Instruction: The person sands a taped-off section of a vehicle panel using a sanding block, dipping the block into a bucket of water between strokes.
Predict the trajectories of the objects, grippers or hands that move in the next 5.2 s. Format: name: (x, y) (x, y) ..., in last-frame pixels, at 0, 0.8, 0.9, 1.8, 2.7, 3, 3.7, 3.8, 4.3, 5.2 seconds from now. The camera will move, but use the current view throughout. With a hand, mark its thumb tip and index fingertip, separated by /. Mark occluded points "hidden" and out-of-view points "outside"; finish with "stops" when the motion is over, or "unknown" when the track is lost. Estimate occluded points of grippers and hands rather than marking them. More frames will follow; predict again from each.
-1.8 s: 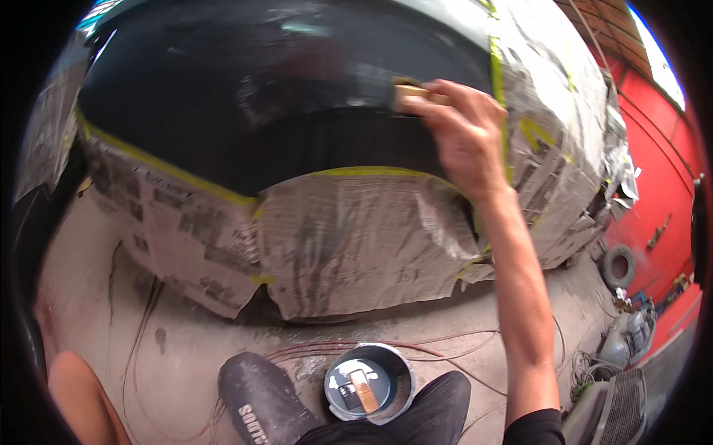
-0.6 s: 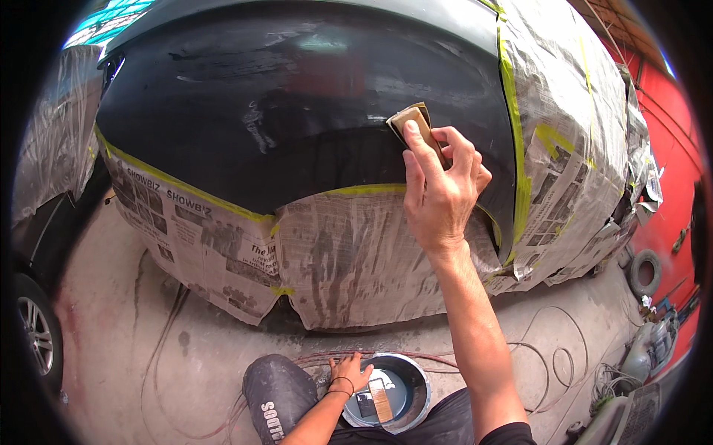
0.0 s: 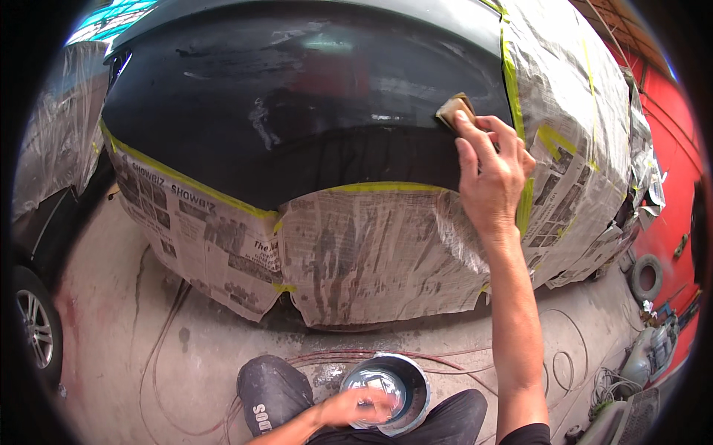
tan sanding block wrapped in sandpaper: (460, 116) (407, 109) (442, 118) (448, 112) (400, 125) (395, 110) (376, 99) (424, 108) (401, 129) (408, 122)
left hand: (381, 416)/(389, 403) outside outside (371, 367)/(362, 355) stops
right hand: (456, 142)/(452, 116) (439, 136)/(410, 121) (452, 136)/(425, 120) (461, 131)/(433, 116) (383, 138)/(394, 109) (381, 119)/(398, 93) (362, 110)/(383, 88) (401, 115)/(423, 96) (387, 132)/(406, 111) (393, 127)/(416, 106)

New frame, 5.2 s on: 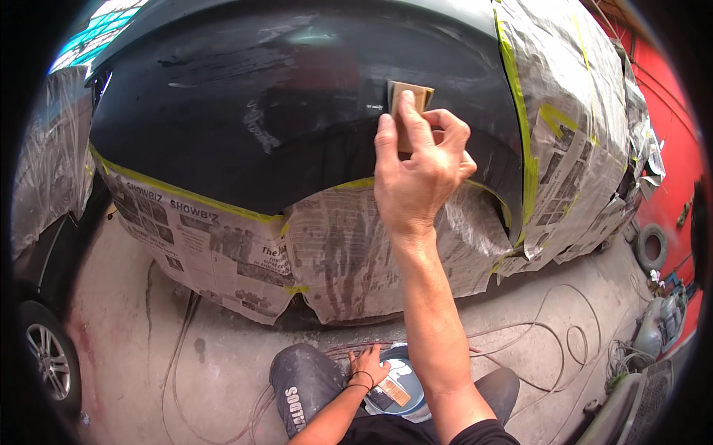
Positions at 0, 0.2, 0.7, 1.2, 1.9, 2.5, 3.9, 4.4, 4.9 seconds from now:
tan sanding block wrapped in sandpaper: (409, 111) (409, 114) (302, 120) (406, 108) (406, 118) (497, 133) (452, 58) (434, 64) (396, 56)
right hand: (394, 118)/(416, 94) (390, 125)/(412, 99) (315, 151)/(324, 115) (381, 131)/(401, 105) (367, 134)/(387, 102) (473, 135)/(492, 122) (472, 80)/(454, 64) (455, 76)/(435, 61) (421, 68)/(396, 56)

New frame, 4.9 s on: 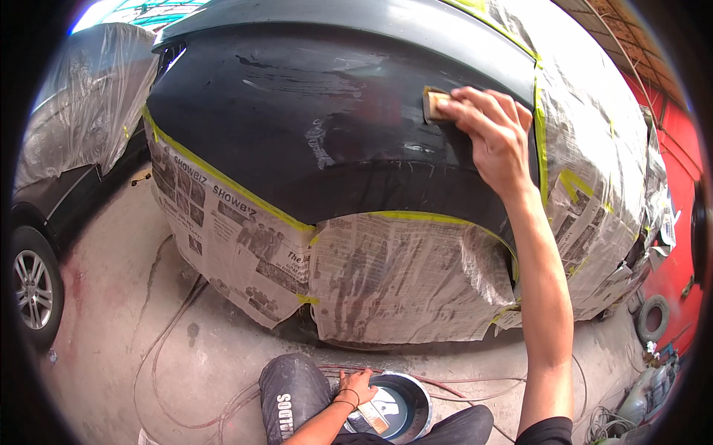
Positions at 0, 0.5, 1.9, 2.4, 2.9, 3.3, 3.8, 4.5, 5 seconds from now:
tan sanding block wrapped in sandpaper: (443, 107) (392, 69) (383, 55) (393, 80) (369, 73) (374, 75) (350, 109) (405, 387) (390, 414)
left hand: (375, 388)/(368, 372) (375, 387)/(369, 371) (377, 387)/(370, 372) (377, 387)/(369, 372) (377, 388)/(371, 373) (378, 389)/(372, 374) (372, 388)/(368, 373) (380, 378)/(379, 375) (365, 375)/(359, 369)
right hand: (463, 121)/(443, 107) (413, 84)/(392, 73) (401, 73)/(380, 60) (412, 95)/(386, 85) (397, 94)/(369, 80) (389, 102)/(371, 84) (366, 126)/(366, 104) (403, 387)/(400, 383) (388, 406)/(386, 402)

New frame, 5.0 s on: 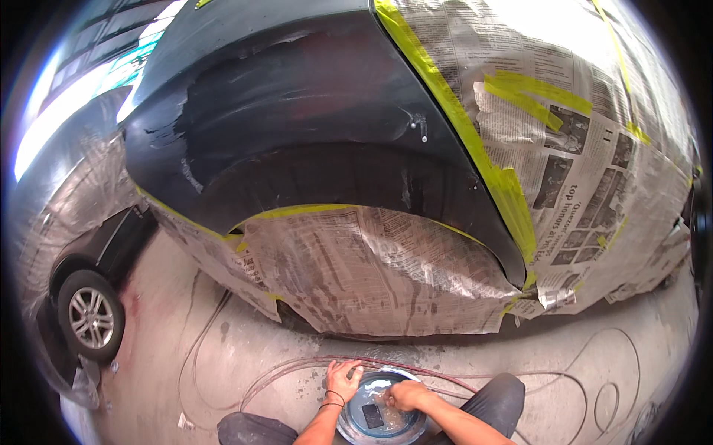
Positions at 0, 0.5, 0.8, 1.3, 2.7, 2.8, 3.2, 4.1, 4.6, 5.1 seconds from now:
tan sanding block wrapped in sandpaper: (390, 409) (389, 360) (428, 278) (447, 124) (338, 76) (376, 115) (381, 109) (335, 105) (345, 96) (298, 52)
left hand: (364, 367)/(362, 360) (368, 348)/(377, 321) (393, 335)/(392, 319) (455, 387)/(466, 353) (431, 368)/(439, 341) (430, 365)/(437, 337) (431, 368)/(438, 341) (429, 357)/(434, 331) stops
right hand: (387, 402)/(390, 396) (401, 351)/(374, 353) (445, 308)/(440, 275) (455, 149)/(433, 119) (376, 98)/(342, 83) (408, 133)/(374, 118) (417, 132)/(379, 115) (369, 105)/(328, 101) (382, 103)/(345, 95) (335, 57)/(299, 53)

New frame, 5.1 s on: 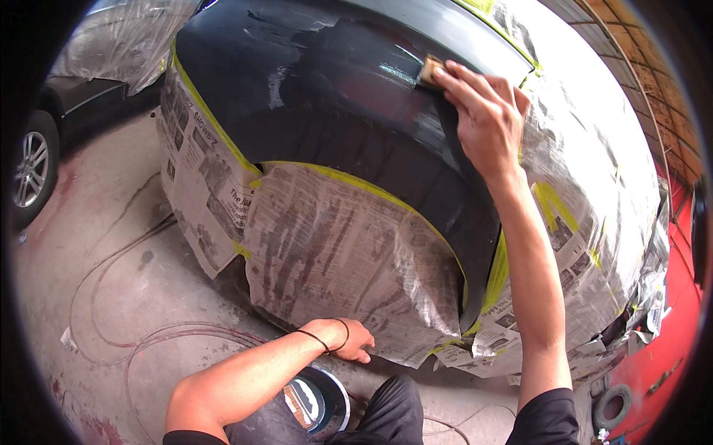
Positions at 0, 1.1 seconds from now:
tan sanding block wrapped in sandpaper: (436, 75) (385, 95)
right hand: (453, 98)/(439, 77) (402, 109)/(381, 92)

